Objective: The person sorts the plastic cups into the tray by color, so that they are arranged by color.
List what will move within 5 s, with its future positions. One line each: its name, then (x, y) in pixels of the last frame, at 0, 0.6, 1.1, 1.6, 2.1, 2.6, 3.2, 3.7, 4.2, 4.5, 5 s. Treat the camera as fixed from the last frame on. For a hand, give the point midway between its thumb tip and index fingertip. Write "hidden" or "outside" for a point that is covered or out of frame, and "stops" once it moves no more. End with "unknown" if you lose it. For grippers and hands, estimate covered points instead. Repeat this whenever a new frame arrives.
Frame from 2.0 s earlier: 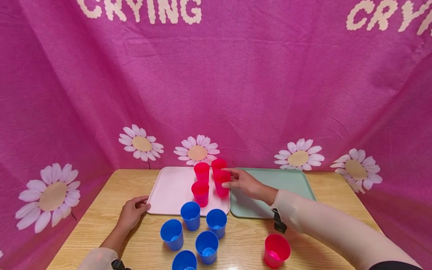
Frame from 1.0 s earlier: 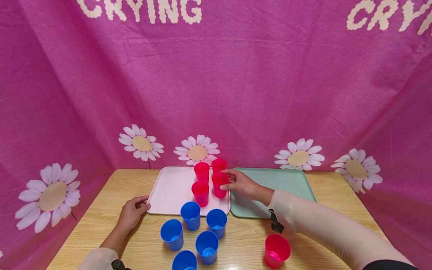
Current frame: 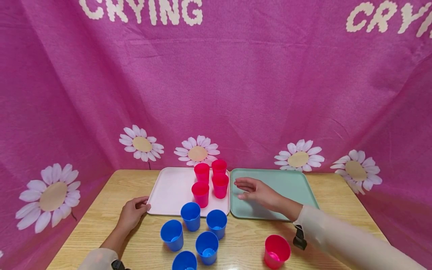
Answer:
red plastic cup: (276, 251) (276, 251) (276, 251) (276, 251) (277, 252) (271, 245) (257, 219) (240, 205) (228, 200) (222, 199) (220, 198)
right hand: (239, 186) (261, 201) (275, 221) (278, 236) (278, 240) (270, 231) (258, 208) (242, 196) (230, 192) (225, 191) (222, 192)

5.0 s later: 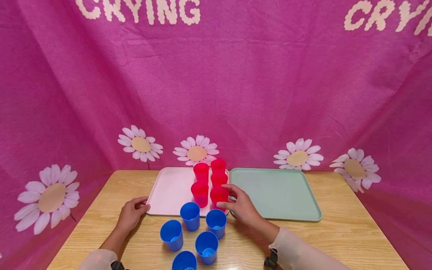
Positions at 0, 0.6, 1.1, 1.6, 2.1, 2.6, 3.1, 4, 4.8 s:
left hand: (154, 199) (155, 199) (154, 199) (154, 199) (154, 199) (155, 199) (155, 199) (164, 205) (177, 222)
right hand: (221, 192) (223, 191) (236, 192) (268, 194) (298, 196) (310, 198) (313, 202) stops

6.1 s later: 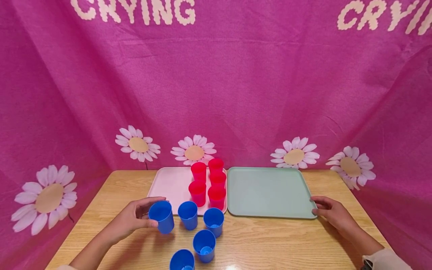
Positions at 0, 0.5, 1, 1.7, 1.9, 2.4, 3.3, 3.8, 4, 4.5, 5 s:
blue plastic cup: (161, 216) (172, 191) (206, 172) (239, 161) (241, 160) (243, 161) (253, 165) (257, 169) stops
left hand: (168, 205) (179, 183) (211, 164) (242, 152) (243, 151) (246, 155) (255, 159) (259, 162) (259, 162) (259, 160) (259, 156)

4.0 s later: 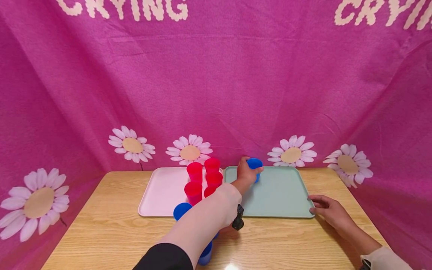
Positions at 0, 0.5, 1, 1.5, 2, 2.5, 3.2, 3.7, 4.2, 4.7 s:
left hand: (256, 161) (256, 159) (256, 155) (257, 157) (253, 161) (243, 181) (205, 213) (189, 229) (186, 246) (186, 255)

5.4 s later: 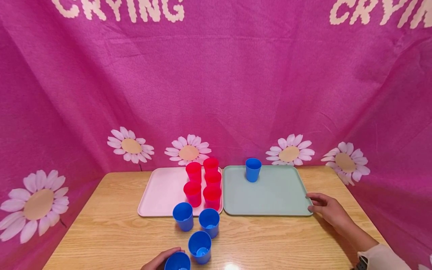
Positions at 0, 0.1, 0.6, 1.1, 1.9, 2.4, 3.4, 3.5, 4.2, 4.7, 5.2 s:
blue plastic cup: (178, 262) (178, 263) (184, 263) (195, 255) (234, 212) (248, 196) (256, 184) (256, 183) (257, 184) (259, 186) (259, 187)
left hand: (185, 256) (186, 256) (192, 254) (203, 242) (240, 201) (252, 184) (258, 174) (257, 174) (258, 175) (260, 177) (260, 178)

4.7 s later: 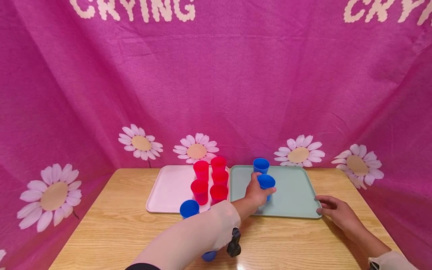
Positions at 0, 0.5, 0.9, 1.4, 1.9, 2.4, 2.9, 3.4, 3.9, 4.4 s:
left hand: (268, 178) (268, 179) (268, 175) (266, 168) (255, 174) (231, 183) (199, 188) (192, 197) (194, 202) (195, 203)

